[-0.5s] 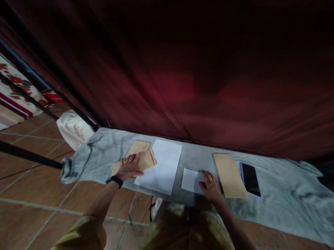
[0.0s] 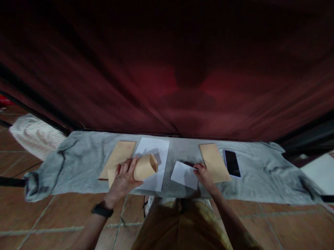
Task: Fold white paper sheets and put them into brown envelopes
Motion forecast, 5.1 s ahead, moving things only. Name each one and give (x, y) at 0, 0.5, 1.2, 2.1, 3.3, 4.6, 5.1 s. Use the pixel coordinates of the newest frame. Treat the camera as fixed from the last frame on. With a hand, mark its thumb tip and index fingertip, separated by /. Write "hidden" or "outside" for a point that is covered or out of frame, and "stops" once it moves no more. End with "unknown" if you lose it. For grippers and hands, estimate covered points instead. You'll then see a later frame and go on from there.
brown envelope: (133, 172) (148, 173) (151, 176) (159, 178) (173, 172) (176, 179) (190, 166)
left hand: (139, 179)/(136, 158) (150, 184)/(153, 161) (153, 184)/(158, 164) (161, 187)/(164, 165) (178, 181)/(191, 169) (178, 191)/(182, 169) (182, 192)/(192, 177)
right hand: (196, 171)/(193, 170) (200, 168)/(197, 167) (194, 168)/(189, 168) (190, 170)/(190, 172) (190, 179)/(188, 181) (194, 181)/(196, 172) (200, 180)/(200, 178)

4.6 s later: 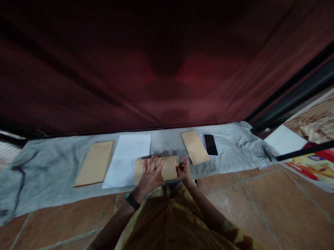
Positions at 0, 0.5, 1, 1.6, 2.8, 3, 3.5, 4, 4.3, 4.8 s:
brown envelope: (157, 169) (169, 155) stops
left hand: (163, 180)/(164, 159) (166, 180)/(173, 165) (162, 181)/(170, 166) (169, 183)/(174, 170) (167, 176)/(172, 170) (166, 174)/(172, 169) (164, 175)/(170, 169) (166, 175)/(170, 170) (162, 171)/(163, 163) (163, 171)/(165, 161)
right hand: (175, 168)/(177, 160) (181, 166)/(181, 165) (174, 169)/(175, 170) (180, 170)/(177, 164) (177, 173)/(172, 166) (177, 172)/(172, 165) (176, 172)/(171, 165) (176, 166)/(172, 159) (177, 169)/(176, 159) (177, 170)/(177, 158)

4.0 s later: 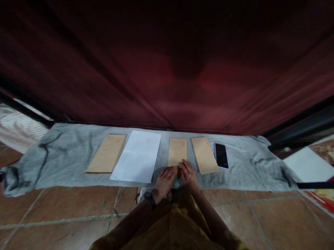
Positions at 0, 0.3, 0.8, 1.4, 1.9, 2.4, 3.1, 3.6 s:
folded white paper: hidden hidden hidden hidden hidden hidden (190, 160) (195, 165)
brown envelope: (177, 153) (178, 156) (178, 156) (178, 149) (181, 146) (184, 145) (177, 151) (179, 157)
left hand: (171, 178)/(176, 174) (168, 174)/(170, 165) (169, 174)/(172, 163) (170, 169)/(173, 165) (172, 161)/(173, 159) (178, 157)/(177, 158) (184, 164)/(182, 164) (170, 152)/(167, 147)
right hand: (183, 171)/(179, 163) (183, 174)/(184, 163) (183, 175)/(185, 163) (183, 167)/(183, 156) (187, 163)/(187, 152) (191, 163)/(188, 160) (188, 160)/(186, 163) (193, 167)/(193, 168)

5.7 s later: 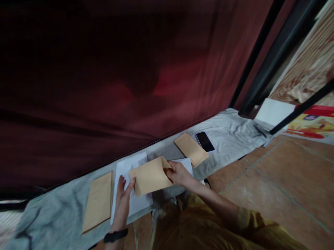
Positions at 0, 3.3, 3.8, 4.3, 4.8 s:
brown envelope: (151, 176) (169, 193) (152, 185) (149, 189) (150, 187)
left hand: (134, 181)/(127, 174) (173, 200)/(175, 183) (158, 192)/(141, 179) (157, 194)/(138, 182) (158, 193)/(138, 181)
right hand: (167, 173)/(162, 173) (182, 193)/(179, 190) (190, 169)/(193, 169) (189, 174)/(188, 174) (197, 167)/(191, 165)

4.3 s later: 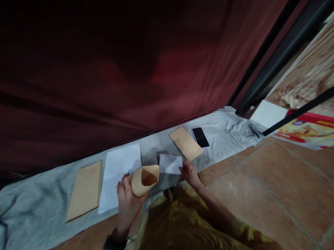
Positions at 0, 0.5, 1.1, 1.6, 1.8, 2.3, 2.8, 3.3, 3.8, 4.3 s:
folded white paper: (171, 164) (175, 165) (172, 173) (171, 173) (170, 173) (161, 177) (161, 173) (167, 170) (172, 165) (176, 167)
brown envelope: (140, 181) (141, 180) (140, 180) (141, 180) (144, 178) (149, 179) (154, 177) (158, 174) (161, 171) (159, 173)
left hand: (149, 187)/(129, 174) (150, 186)/(128, 173) (148, 186)/(130, 174) (149, 186)/(136, 172) (151, 185)/(138, 170) (160, 188)/(141, 168) (163, 186)/(146, 168) (165, 184)/(151, 165) (164, 181)/(157, 162) (162, 183)/(160, 163)
right hand: (182, 168)/(181, 168) (192, 163)/(186, 160) (188, 167)/(179, 166) (182, 164)/(180, 171) (178, 166)/(176, 171) (167, 178)/(168, 179) (166, 175)/(167, 174) (172, 172)/(169, 172) (179, 173)/(177, 159) (179, 172)/(175, 166)

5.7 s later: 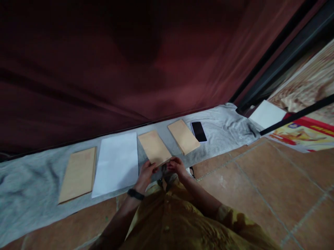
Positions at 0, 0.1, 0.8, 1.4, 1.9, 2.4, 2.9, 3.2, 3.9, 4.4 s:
left hand: (159, 163)/(157, 162) (158, 163)/(156, 162) (151, 167)/(147, 159) (160, 155)/(156, 145) (155, 171)/(157, 163) (153, 171)/(158, 162) (164, 178)/(163, 167) (161, 179)/(163, 168) (160, 176)/(160, 165) (159, 177)/(155, 166)

